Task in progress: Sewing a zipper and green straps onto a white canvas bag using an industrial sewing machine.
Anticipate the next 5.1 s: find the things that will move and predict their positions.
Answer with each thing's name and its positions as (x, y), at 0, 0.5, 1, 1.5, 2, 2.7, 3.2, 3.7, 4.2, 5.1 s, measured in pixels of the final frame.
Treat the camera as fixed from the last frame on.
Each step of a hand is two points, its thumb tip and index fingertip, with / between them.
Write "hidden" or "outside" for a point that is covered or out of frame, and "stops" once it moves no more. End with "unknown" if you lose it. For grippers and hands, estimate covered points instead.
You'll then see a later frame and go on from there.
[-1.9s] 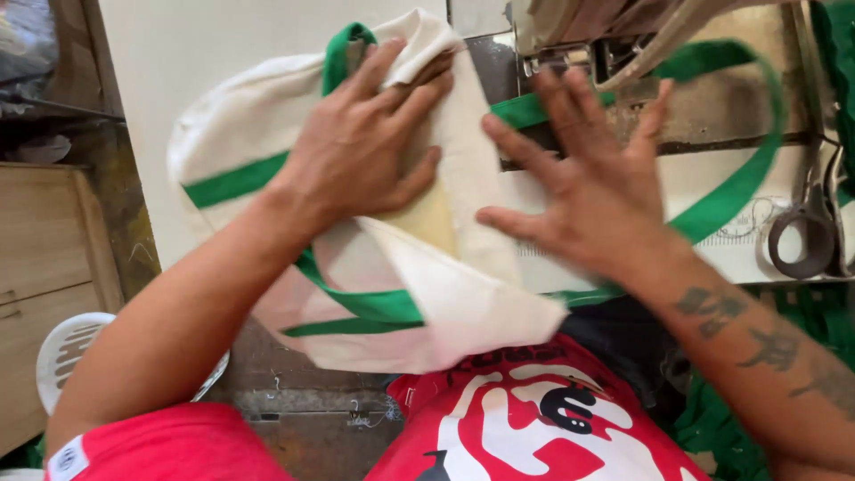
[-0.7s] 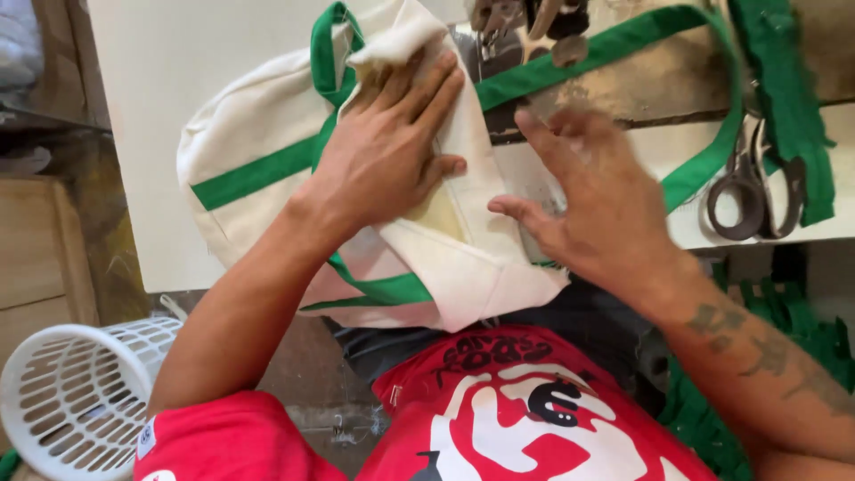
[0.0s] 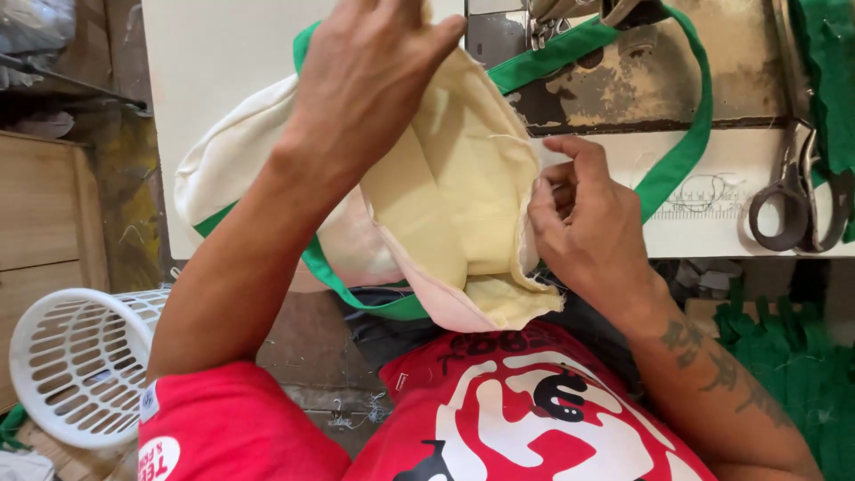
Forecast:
white canvas bag with green straps: (387, 194) (382, 182) (387, 187) (387, 186) (382, 194) (364, 185) (383, 160) (380, 148) (385, 145) (392, 137)
left hand: (424, 49)/(432, 39) (406, 49)/(441, 60) (450, 60)/(472, 45) (455, 77)/(455, 71) (437, 84)/(431, 82) (454, 147)/(431, 84) (522, 126)/(521, 9) (533, 114)/outside (536, 109)/outside (535, 159)/(565, 112)
right hand: (543, 189)/(553, 145) (528, 207)/(508, 156) (488, 173)/(511, 145) (493, 173)/(502, 165) (495, 212)/(472, 176) (459, 156)/(455, 104) (520, 152)/(537, 66) (527, 151)/(550, 57) (542, 142)/(560, 57) (671, 182)/(687, 132)

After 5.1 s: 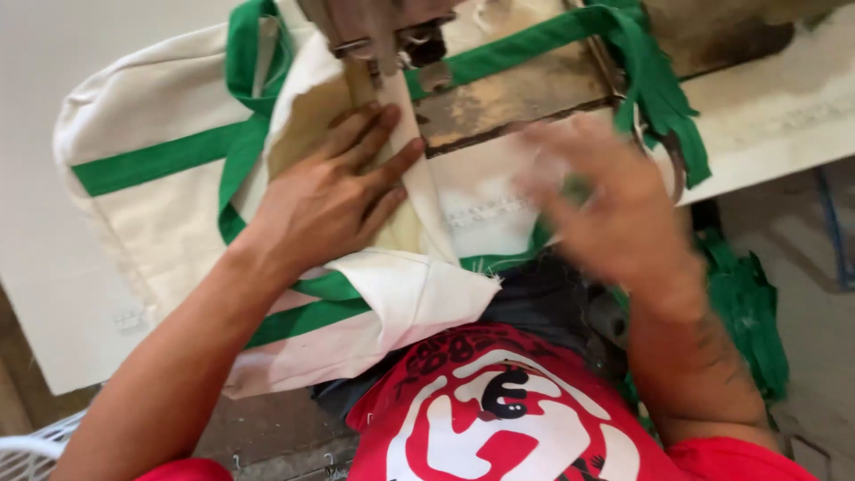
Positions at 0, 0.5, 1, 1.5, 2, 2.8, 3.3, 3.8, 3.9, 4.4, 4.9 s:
white canvas bag with green straps: (267, 200) (273, 198) (259, 220) (259, 220) (259, 220) (269, 235) (272, 197) (268, 187) (269, 189) (263, 192) (262, 190)
green zipper: (655, 87) (668, 99) (762, 29) (758, 422) (421, 217) (406, 205) (399, 203) (407, 199) (408, 200) (406, 202) (401, 198)
left hand: (405, 192)/(418, 141) (422, 198)/(442, 159) (344, 200)/(374, 193) outside/(792, 435) (418, 277)/(384, 248) (357, 112)/(326, 109) (375, 148)/(366, 103) (387, 153)/(373, 87) (388, 150)/(373, 87) (386, 144)/(363, 90) (380, 144)/(372, 99)
right hand: (524, 186)/(525, 136) (670, 81)/(679, 89) (717, 83)/(739, 77) unknown

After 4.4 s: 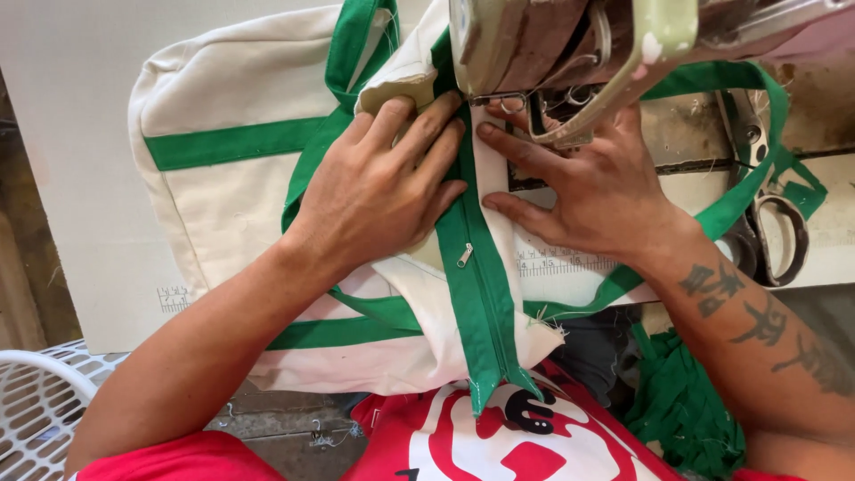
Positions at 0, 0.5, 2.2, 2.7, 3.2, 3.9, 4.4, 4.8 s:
white canvas bag with green straps: (327, 200) (326, 197) (324, 231) (320, 234) (331, 240) (331, 257) (335, 277) (332, 278)
left hand: (467, 175)/(458, 116) (462, 175)/(465, 126) (460, 176)/(474, 146) (454, 176)/(470, 139) (461, 200)/(475, 158) (451, 438)/(451, 400) (439, 329)/(485, 288) (432, 340)/(500, 302)
right hand: (484, 196)/(480, 125) (486, 197)/(484, 119) (575, 92)/(608, 43) unknown

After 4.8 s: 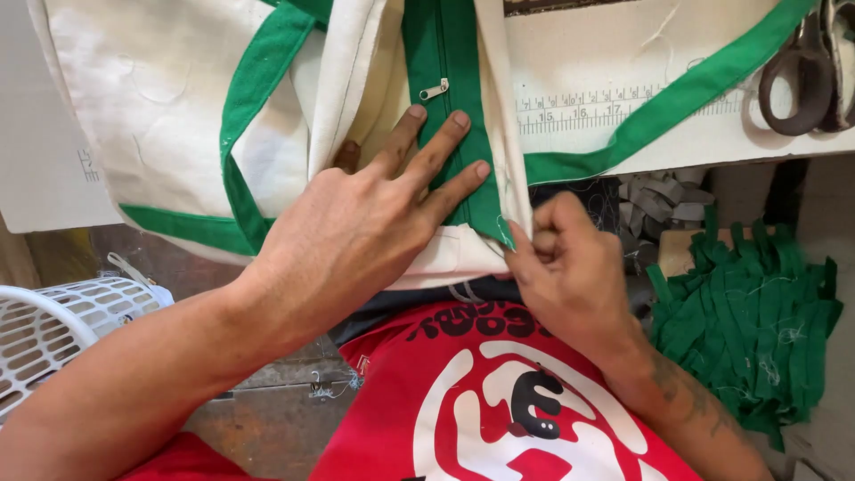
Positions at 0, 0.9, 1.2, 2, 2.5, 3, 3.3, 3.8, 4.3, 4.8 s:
white canvas bag with green straps: (281, 134) (273, 126) (267, 98) (258, 90) (262, 87) (267, 83) (265, 73) (247, 31) (282, 92) (274, 80)
green zipper: (448, 87) (435, 88) (438, 67) (446, 81) (444, 75) (445, 44) (435, 9) outside (445, 32) outside
left hand: (401, 213)/(483, 161) (462, 148)/(458, 89) (478, 146)/(468, 82) (466, 115)/(445, 33) (465, 115)/(468, 28) (453, 95)/(464, 17) (441, 57)/outside (406, 158)/(427, 186) (492, 279)/(473, 273) (437, 150)/(461, 95)
right hand: (506, 237)/(538, 254) (484, 244)/(478, 260) (504, 258)/(516, 273) (484, 145)/(478, 29) (486, 149)/outside (490, 125)/outside (488, 86)/outside (485, 52)/outside (484, 175)/(516, 151) (480, 178)/(490, 196)

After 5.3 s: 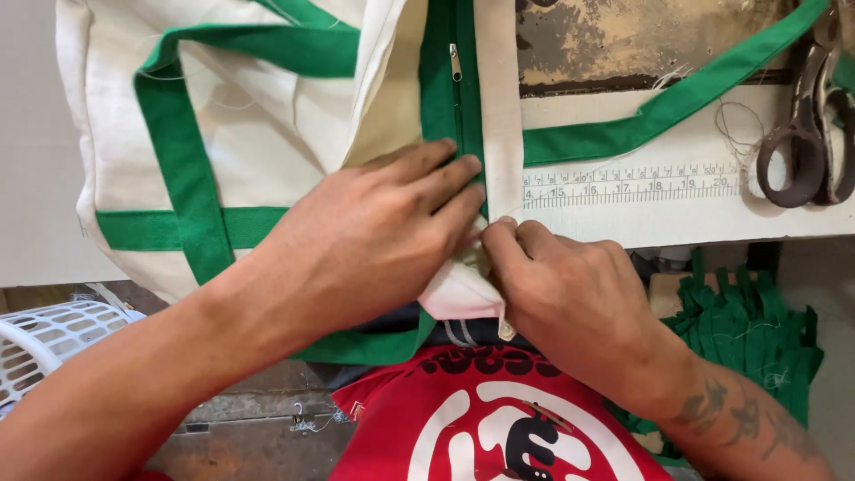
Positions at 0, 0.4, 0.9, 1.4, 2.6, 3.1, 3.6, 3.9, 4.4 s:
white canvas bag with green straps: (294, 154) (294, 155) (295, 153) (291, 161) (268, 59) (265, 55) (270, 58) (274, 42) (272, 50)
green zipper: (452, 80) (453, 75) (457, 73) (457, 76) outside (454, 1) (453, 2) outside outside
left hand: (464, 225)/(478, 188) (470, 202)/(497, 158) (469, 207)/(479, 169) (447, 201)/(463, 184) (459, 87)/(471, 45) (467, 139)/(482, 85) (460, 130)/(476, 85) (458, 91)/(482, 47) (437, 119)/(485, 74)
right hand: (503, 253)/(509, 245) (515, 196)/(526, 135) (496, 215)/(504, 128) (505, 219)/(499, 142) (501, 109)/(493, 36) (500, 78)/outside (502, 113)/(492, 69) (506, 112)/(491, 84) (504, 127)/(491, 81)

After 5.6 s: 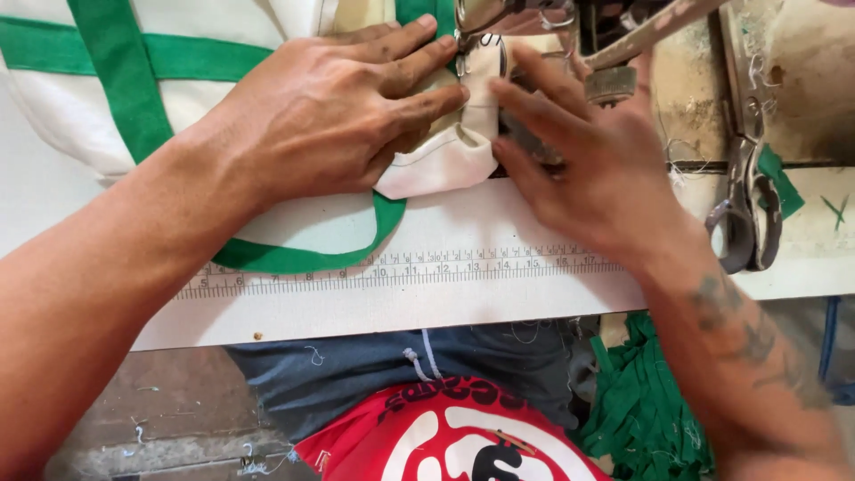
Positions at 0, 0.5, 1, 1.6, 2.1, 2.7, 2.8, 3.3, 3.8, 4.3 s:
white canvas bag with green straps: (234, 73) (218, 65) (228, 69) (237, 60) (241, 62) (217, 57) (223, 57) (220, 57) (137, 223) (218, 189)
green zipper: (425, 16) (431, 29) (439, 29) (429, 12) (419, 23) (413, 8) (410, 12) outside (455, 58) (455, 59)
large metal scissors: (744, 154) (744, 154) (744, 154) (744, 154) (744, 154) (633, 162) (572, 145) (631, 158) (847, 195) (847, 195)
left hand: (405, 128)/(462, 88) (412, 116)/(451, 88) (410, 103)/(455, 91) (432, 108)/(465, 89) (434, 146)/(455, 127) (405, 65)/(411, 68) (411, 73)/(413, 72) (387, 131)/(429, 74) (487, 418)/(514, 404) (400, 269)/(340, 198)
right hand: (511, 139)/(511, 92) (823, 186)/(826, 228) (580, 113)/(593, 49) (610, 123)/(603, 128) (650, 32)/(715, 35) (594, 173)/(633, 168) (548, 156)/(592, 131) (607, 166)/(647, 159) (595, 224)/(642, 132) (460, 405)/(518, 366)

